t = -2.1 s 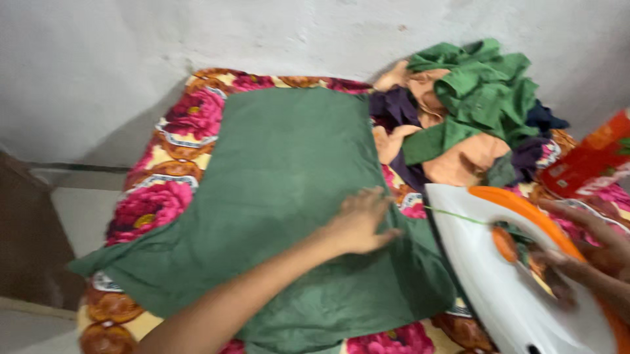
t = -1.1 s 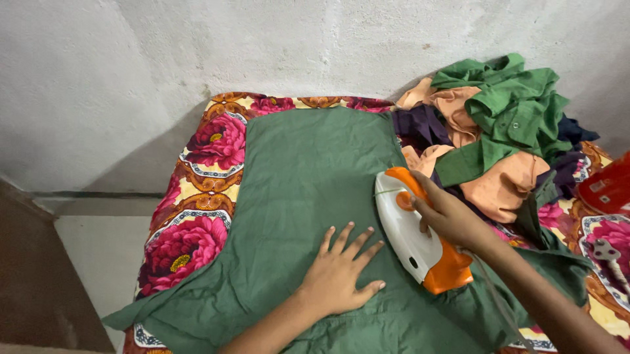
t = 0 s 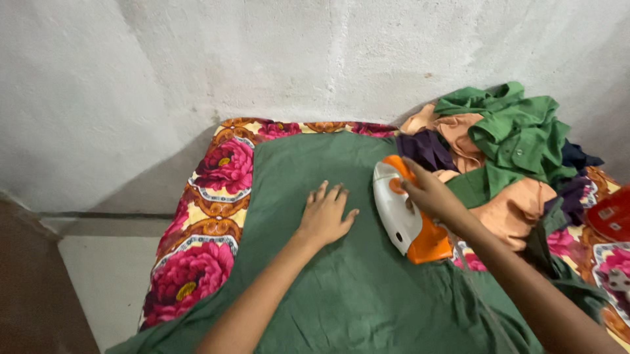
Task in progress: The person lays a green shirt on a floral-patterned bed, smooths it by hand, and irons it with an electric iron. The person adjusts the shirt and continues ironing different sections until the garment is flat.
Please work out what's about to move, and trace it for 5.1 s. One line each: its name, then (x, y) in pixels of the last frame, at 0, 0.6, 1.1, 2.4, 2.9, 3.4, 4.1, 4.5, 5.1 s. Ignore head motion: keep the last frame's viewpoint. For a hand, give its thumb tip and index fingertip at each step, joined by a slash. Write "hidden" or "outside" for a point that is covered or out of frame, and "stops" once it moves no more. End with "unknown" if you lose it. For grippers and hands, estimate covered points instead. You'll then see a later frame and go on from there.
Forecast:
white and orange electric iron: (409, 210) (390, 176) (395, 195) (376, 167) (374, 152) (344, 167) (338, 167) (308, 158) (308, 175)
left hand: (356, 212)/(346, 188) (357, 212)/(349, 184) (357, 217)/(349, 189) (330, 173)/(323, 153) (316, 168)/(308, 150) (286, 166)/(278, 150) (282, 158)/(266, 143) (271, 159)/(261, 145) (262, 156)/(257, 143)
right hand: (398, 182)/(400, 158) (381, 153)/(386, 132) (387, 171)/(390, 149) (365, 144)/(366, 126) (364, 128)/(367, 111) (334, 144)/(332, 128) (324, 141)/(323, 126) (293, 136)/(294, 117) (292, 151)/(293, 132)

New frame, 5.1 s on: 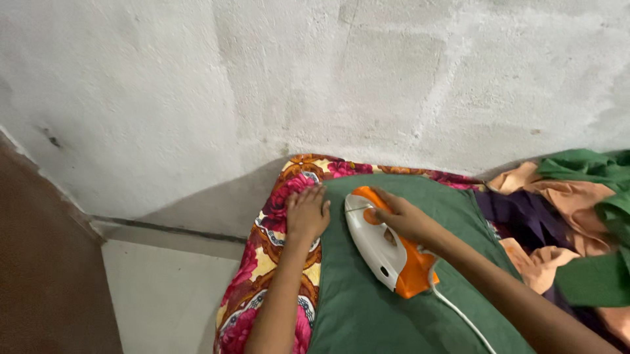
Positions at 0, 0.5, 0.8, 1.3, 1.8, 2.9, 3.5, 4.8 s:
white and orange electric iron: (389, 242) (366, 211) (383, 232) (381, 242) (403, 295) (379, 248) (370, 249) (374, 275)
left hand: (326, 203)/(321, 186) (325, 204)/(321, 188) (330, 201)/(320, 180) (336, 242)/(328, 218) (328, 247)/(324, 225) (322, 268)/(321, 244) (328, 271)/(321, 243) (337, 345)/(326, 298)
right hand: (374, 213)/(373, 187) (355, 185)/(357, 163) (369, 205)/(366, 182) (367, 213)/(368, 187) (380, 261)/(372, 229) (366, 215)/(363, 192) (353, 218)/(354, 193) (357, 250)/(352, 218)

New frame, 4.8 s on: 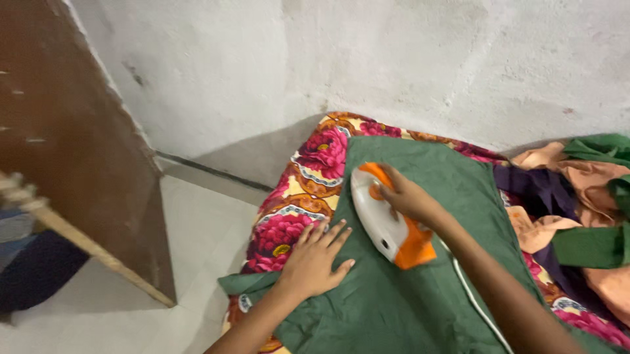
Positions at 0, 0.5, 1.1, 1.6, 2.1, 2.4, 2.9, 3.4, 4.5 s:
white and orange electric iron: (391, 215) (444, 309) (409, 261) (447, 335) (391, 267) (451, 335) (432, 326) (391, 280) (383, 295)
left hand: (351, 263)/(346, 228) (350, 262)/(345, 229) (343, 251)/(343, 225) (352, 313)/(343, 266) (345, 315)/(334, 263) (347, 316)/(336, 265) (345, 318)/(331, 262) (339, 310)/(320, 253) (325, 308)/(311, 268)
right hand: (378, 190)/(378, 167) (422, 278)/(412, 238) (384, 230)/(381, 203) (443, 317)/(429, 274) (372, 239)/(366, 207) (437, 311)/(415, 267) (425, 308)/(409, 265) (387, 269)/(377, 232) (375, 276)/(358, 232)

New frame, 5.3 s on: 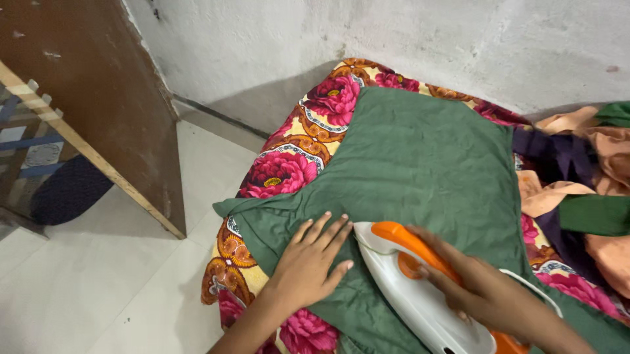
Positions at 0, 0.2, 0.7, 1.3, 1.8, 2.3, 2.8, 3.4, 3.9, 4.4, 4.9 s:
white and orange electric iron: (431, 293) (447, 294) (529, 331) (553, 296) (466, 212) (500, 207) (483, 158) (475, 133) (457, 141) (455, 121) (440, 147)
left hand: (351, 262)/(348, 223) (348, 260)/(346, 218) (365, 269)/(363, 229) (412, 278)/(428, 241) (412, 194)/(414, 165) (413, 194)/(419, 164) (422, 143)/(421, 119) (411, 142)/(410, 119) (398, 135)/(392, 112) (396, 136)/(392, 112) (379, 126)/(371, 108)
right hand: (426, 281)/(419, 236) (460, 289)/(448, 244) (538, 329)/(540, 285) (540, 249)/(553, 219) (460, 176)/(469, 150) (498, 175)/(509, 151) (481, 122)/(490, 105) (476, 100)/(486, 86) (454, 110)/(462, 90) (453, 93)/(461, 79) (431, 116)/(435, 96)

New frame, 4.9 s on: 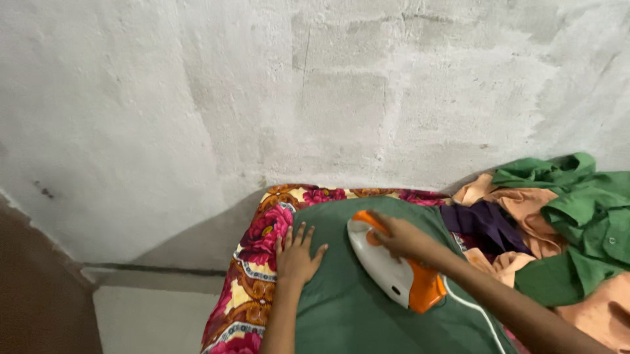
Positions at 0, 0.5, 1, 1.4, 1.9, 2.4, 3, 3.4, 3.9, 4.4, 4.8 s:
white and orange electric iron: (395, 261) (361, 219) (375, 255) (349, 223) (348, 227) (336, 242) (351, 264) (355, 264) (332, 216) (415, 253) (421, 247)
left hand: (326, 246)/(311, 226) (324, 240)/(311, 220) (301, 241)/(293, 222) (300, 238)/(291, 221) (289, 235)/(285, 220) (293, 235)/(289, 221) (290, 233)/(288, 220) (308, 241)/(301, 221) (307, 240)/(299, 219) (340, 241)/(329, 217) (360, 247)/(351, 225)
right hand: (373, 231)/(368, 207) (347, 195)/(346, 178) (354, 228)/(349, 207) (333, 199)/(334, 181) (330, 206)/(331, 185) (318, 215)/(318, 196) (326, 238)/(324, 212) (334, 240)/(333, 217) (319, 193)/(321, 176) (386, 227)/(385, 204) (406, 222)/(406, 202)

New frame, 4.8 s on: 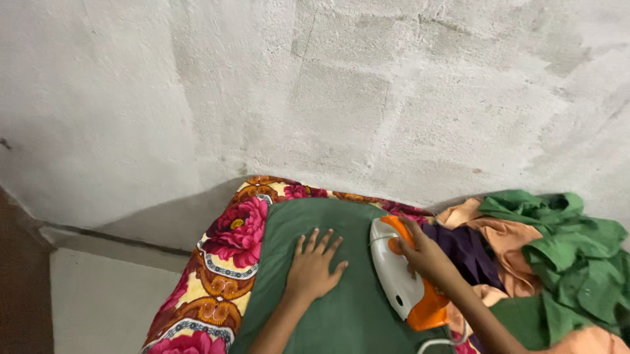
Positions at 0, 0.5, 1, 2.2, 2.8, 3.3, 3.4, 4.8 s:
white and orange electric iron: (408, 272) (412, 263) (414, 301) (353, 278) outside (316, 284) (313, 259) (319, 239)
left hand: (344, 263)/(338, 238) (346, 266)/(338, 239) (361, 296)/(352, 263) (290, 298)/(281, 265) (273, 290)/(266, 264) (265, 287)/(258, 260) (268, 285)/(258, 258) (283, 253)/(273, 230)
right hand: (397, 244)/(400, 221) (398, 230)/(402, 210) (398, 268)/(397, 242) (337, 248)/(337, 225) (334, 345)/(324, 301) (301, 255)/(303, 227) (297, 235)/(301, 208) (303, 210)/(308, 190)

